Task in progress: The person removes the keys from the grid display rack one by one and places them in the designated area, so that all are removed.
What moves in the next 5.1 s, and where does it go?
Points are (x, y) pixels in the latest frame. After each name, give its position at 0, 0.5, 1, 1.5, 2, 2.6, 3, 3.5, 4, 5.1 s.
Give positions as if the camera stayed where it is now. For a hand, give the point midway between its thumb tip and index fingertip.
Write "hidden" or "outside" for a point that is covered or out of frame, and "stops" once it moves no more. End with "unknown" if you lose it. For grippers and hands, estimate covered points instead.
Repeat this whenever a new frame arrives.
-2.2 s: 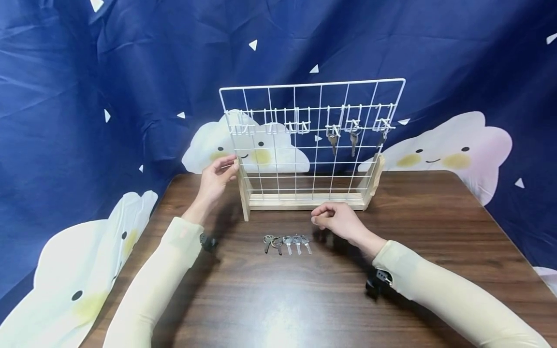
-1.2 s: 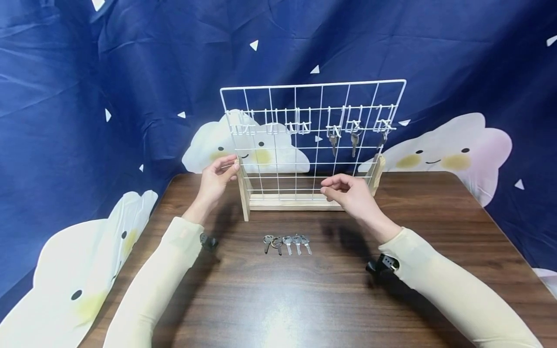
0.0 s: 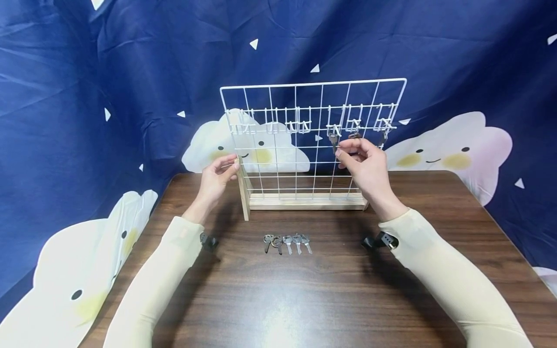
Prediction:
silver key with ring: (334, 139) (333, 140) (332, 140) (331, 142) (331, 146) (332, 147) (333, 151) (327, 162) (322, 183) (315, 214)
right hand: (344, 149) (342, 143) (340, 141) (340, 143) (341, 146) (341, 147) (342, 149) (337, 162) (330, 180) (324, 212)

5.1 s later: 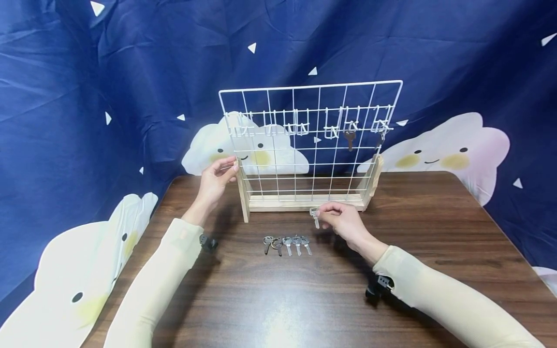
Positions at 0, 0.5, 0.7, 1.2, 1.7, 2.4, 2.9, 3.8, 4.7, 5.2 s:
silver key with ring: (314, 215) (312, 226) (313, 229) (313, 238) stops
right hand: (323, 213) (321, 225) (322, 228) (322, 234) (322, 236) (326, 237) (327, 233) (335, 203) (347, 174) (357, 156)

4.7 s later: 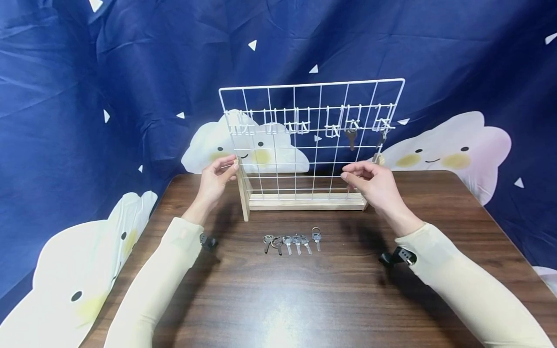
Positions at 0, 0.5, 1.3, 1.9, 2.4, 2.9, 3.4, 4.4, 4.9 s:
silver key with ring: (352, 136) (352, 136) (351, 136) (349, 139) (348, 140) (352, 141) (356, 143) (344, 173) (339, 191)
right hand: (348, 173) (358, 155) (360, 139) (355, 136) (356, 137) (361, 139) (365, 141) (354, 172) (347, 189)

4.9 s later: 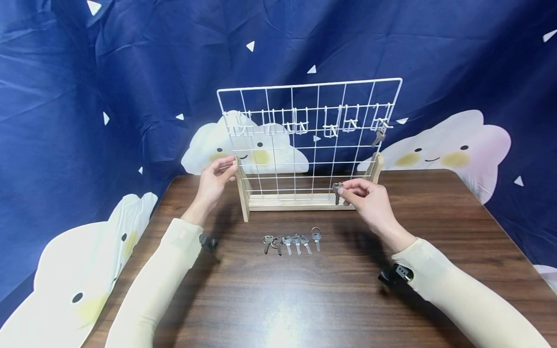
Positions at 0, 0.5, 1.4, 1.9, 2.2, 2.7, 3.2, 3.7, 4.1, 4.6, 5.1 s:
silver key with ring: (338, 190) (333, 205) (326, 231) (325, 235) stops
right hand: (346, 189) (341, 204) (334, 229) (333, 232) (334, 233) (337, 235) (339, 228) (350, 202) (362, 180) (377, 160) (387, 146)

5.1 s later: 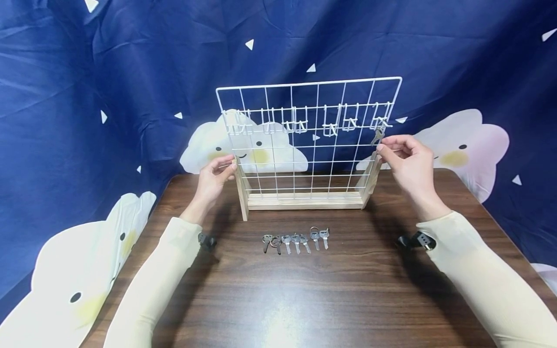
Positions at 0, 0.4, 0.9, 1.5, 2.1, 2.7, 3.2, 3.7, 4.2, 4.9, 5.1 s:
silver key with ring: (379, 135) (378, 135) (377, 137) (384, 137) (379, 149) (356, 178) (345, 197) (339, 212) (334, 226) (333, 235) (332, 236)
right hand: (386, 145) (387, 139) (388, 135) (394, 138) (390, 150) (368, 175) (355, 195) (348, 210) (344, 224) (343, 232) (343, 232)

